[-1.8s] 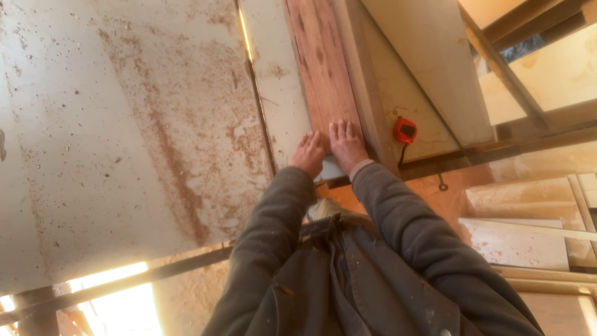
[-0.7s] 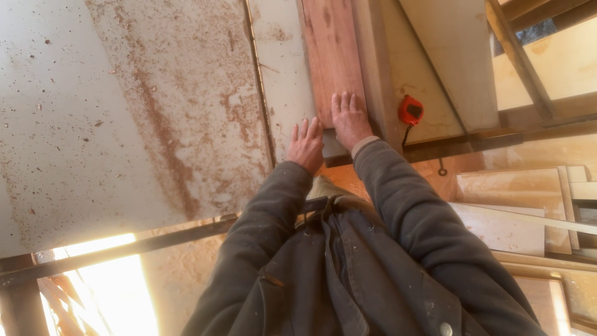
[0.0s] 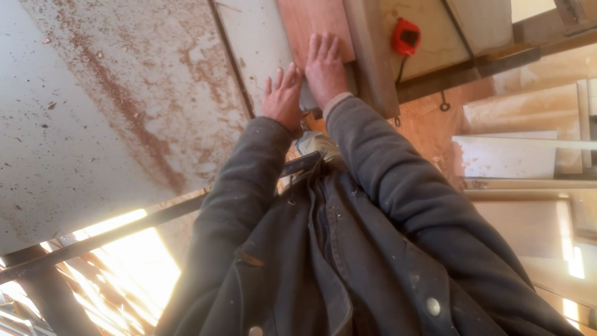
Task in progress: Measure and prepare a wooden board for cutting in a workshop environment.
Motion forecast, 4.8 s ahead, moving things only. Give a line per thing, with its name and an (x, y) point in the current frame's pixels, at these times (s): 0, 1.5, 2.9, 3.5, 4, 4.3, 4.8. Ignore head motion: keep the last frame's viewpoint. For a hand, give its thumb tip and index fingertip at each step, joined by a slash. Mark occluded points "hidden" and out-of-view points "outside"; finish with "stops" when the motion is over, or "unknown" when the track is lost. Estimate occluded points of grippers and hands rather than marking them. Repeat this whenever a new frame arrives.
reddish wooden board: (314, 21) outside outside outside stops
left hand: (297, 110)/(299, 67) (303, 102)/(312, 66) (292, 79)/(293, 55) (285, 62)/(288, 49) (286, 60)/(289, 49) stops
right hand: (320, 67)/(312, 38) (311, 63)/(321, 31) (320, 46)/(314, 12) (318, 37)/(316, 5) (318, 36)/(315, 4) (316, 41)/(315, 6) (314, 35)/(317, 1)

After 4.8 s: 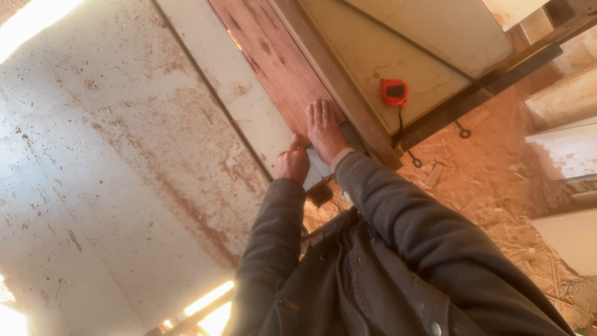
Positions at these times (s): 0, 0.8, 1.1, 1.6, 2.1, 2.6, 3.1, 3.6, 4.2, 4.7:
reddish wooden board: (264, 51) (265, 45) (264, 44) (267, 42) (267, 42) (267, 44) (270, 45) (260, 30) (257, 29) (260, 38)
left hand: (299, 149)/(299, 140) (244, 121)/(231, 98) (239, 119)/(222, 94) (268, 140)/(263, 145) (274, 122)/(293, 155) (304, 145)/(299, 164) (306, 147)/(305, 143) (304, 141)/(305, 146) (303, 135)/(303, 143) (299, 134)/(301, 140)

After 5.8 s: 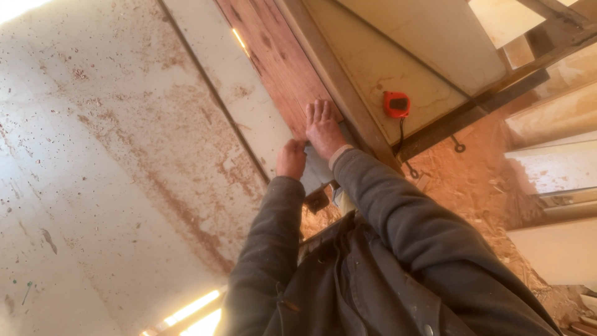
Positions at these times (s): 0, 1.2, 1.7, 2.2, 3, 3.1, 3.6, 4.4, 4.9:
reddish wooden board: (273, 50) (272, 47) (271, 46) (272, 46) (266, 37) (267, 38) (264, 29) (259, 19) (259, 19)
left hand: (302, 142)/(302, 146) (301, 141)/(300, 144) (301, 140)/(299, 145) (301, 139)/(299, 143) (301, 138)/(303, 141) (301, 140)/(303, 141) (298, 140)/(299, 140) (198, 105)/(167, 75) (196, 131)/(157, 97)
right hand: (321, 127)/(309, 102) (321, 126)/(308, 101) (320, 125)/(309, 99) (321, 125)/(309, 98) (316, 122)/(309, 100) stops

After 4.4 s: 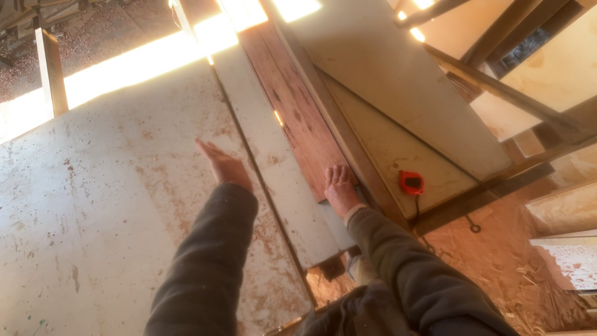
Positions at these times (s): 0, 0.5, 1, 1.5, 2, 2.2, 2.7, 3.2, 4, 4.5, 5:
reddish wooden board: (296, 106) (296, 106) (296, 110) (306, 127) (309, 131) (309, 132) (309, 131) (309, 130) stops
left hand: (240, 167)/(221, 143) (235, 188)/(210, 158) (273, 207)/(265, 206) (320, 204)/(318, 211) (319, 195)/(322, 203) (320, 193)/(323, 201) (319, 193)/(321, 201) (318, 192)/(321, 199) (317, 190)/(320, 197) stops
right hand: (338, 186)/(333, 166) (338, 187)/(332, 166) (339, 181)/(334, 163) (336, 184)/(333, 167) (337, 184)/(330, 164) (338, 184)/(328, 163) (338, 183)/(329, 162) (338, 182)/(327, 161) stops

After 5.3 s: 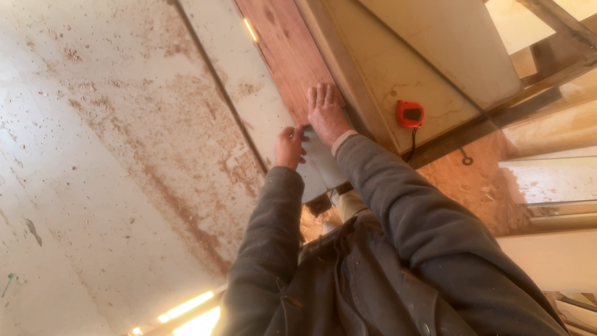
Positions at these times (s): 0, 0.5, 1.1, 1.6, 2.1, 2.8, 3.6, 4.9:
left hand: (302, 126)/(305, 133) (301, 125)/(304, 131) (301, 123)/(304, 131) (300, 122)/(303, 129) (300, 122)/(303, 130) (299, 121)/(301, 128) (327, 130)/(311, 115) (332, 127)/(317, 112)

